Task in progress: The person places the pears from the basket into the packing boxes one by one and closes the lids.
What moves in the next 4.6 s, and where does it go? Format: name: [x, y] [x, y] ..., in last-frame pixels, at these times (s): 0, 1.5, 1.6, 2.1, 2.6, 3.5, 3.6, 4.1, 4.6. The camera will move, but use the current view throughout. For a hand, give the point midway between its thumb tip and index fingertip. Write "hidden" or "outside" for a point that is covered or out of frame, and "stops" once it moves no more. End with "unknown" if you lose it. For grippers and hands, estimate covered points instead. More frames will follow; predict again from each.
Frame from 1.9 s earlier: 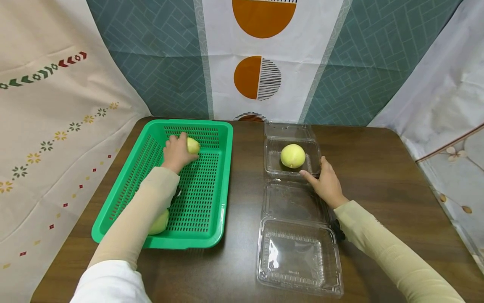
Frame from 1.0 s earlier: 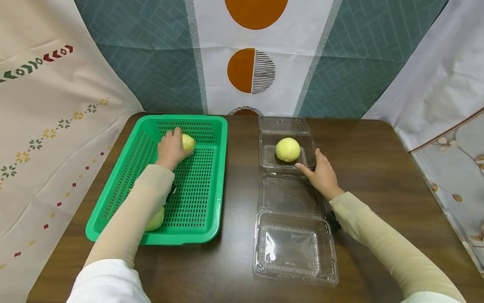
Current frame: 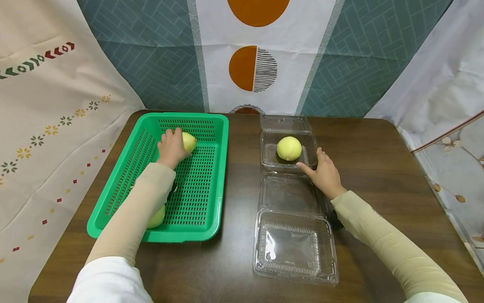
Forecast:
yellow-green pear: [187, 142] [187, 143] [187, 143] [187, 144] [188, 142] [189, 137] [189, 137] [190, 135] [192, 133]
left hand: [183, 142] [182, 145] [182, 145] [183, 145] [185, 143] [186, 138] [185, 138] [186, 136] [189, 134]

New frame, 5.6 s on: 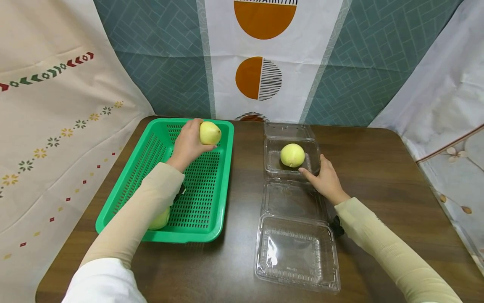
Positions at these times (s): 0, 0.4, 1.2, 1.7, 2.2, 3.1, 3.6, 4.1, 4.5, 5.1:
yellow-green pear: [209, 133] [213, 131] [222, 127] [231, 125] [237, 123] [252, 124] [260, 124] [267, 125] [273, 124] [279, 127]
left hand: [207, 134] [209, 132] [220, 130] [228, 127] [235, 125] [249, 125] [257, 126] [265, 126] [271, 126] [278, 128]

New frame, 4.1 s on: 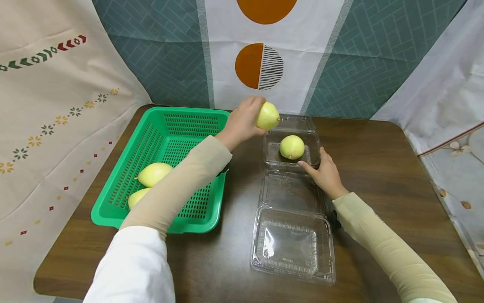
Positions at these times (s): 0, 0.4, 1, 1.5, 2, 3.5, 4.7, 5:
yellow-green pear: [267, 116] [272, 115] [279, 119] [280, 128] [282, 138] [281, 145] [281, 150] [281, 151]
yellow-green pear: [292, 147] [292, 147] [292, 147] [292, 147] [292, 147] [300, 148] [303, 150] [303, 150]
left hand: [265, 118] [271, 117] [278, 120] [279, 129] [280, 138] [281, 146] [281, 150] [281, 151]

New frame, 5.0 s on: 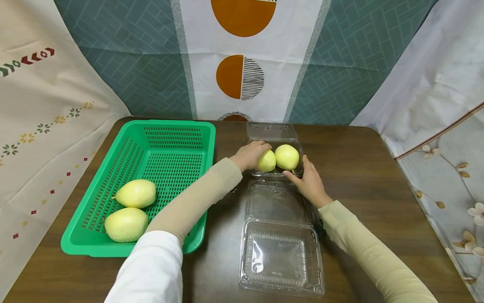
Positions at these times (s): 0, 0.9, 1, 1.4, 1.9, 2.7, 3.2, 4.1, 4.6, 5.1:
left hand: [265, 159] [265, 158] [265, 157] [263, 153] [260, 143] [252, 130] [244, 128] [245, 125] stops
right hand: [293, 163] [293, 163] [293, 163] [295, 162] [300, 153] [310, 134] [308, 133] [307, 130] unknown

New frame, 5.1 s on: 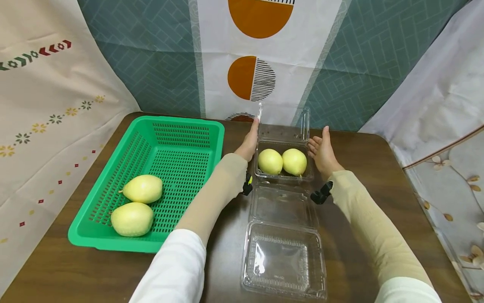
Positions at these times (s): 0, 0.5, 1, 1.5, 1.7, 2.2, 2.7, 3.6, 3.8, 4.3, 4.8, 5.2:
clear plastic clamshell box: [284, 149] [284, 148] [285, 147] [286, 147] [286, 148] [286, 149] [288, 152] [286, 153] [287, 153] [286, 155] stops
left hand: [255, 122] [255, 119] [256, 118] [256, 115] [256, 115] [255, 117] [258, 119] [259, 123] [258, 124] [258, 132] [256, 140] [256, 143]
right hand: [319, 131] [322, 130] [323, 126] [324, 124] [324, 125] [322, 125] [323, 127] [321, 129] [321, 131] [323, 137] [321, 146] [320, 152]

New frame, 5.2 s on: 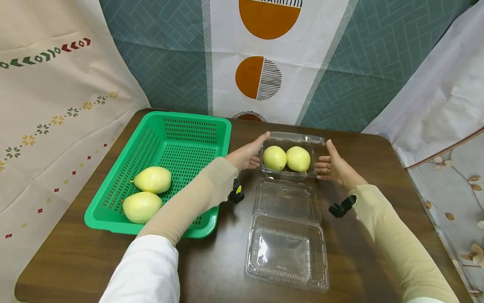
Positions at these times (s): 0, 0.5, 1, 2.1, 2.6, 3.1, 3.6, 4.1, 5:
left hand: [262, 140] [262, 142] [261, 149] [261, 162] [263, 165] stops
right hand: [323, 149] [320, 156] [317, 160] [314, 169] stops

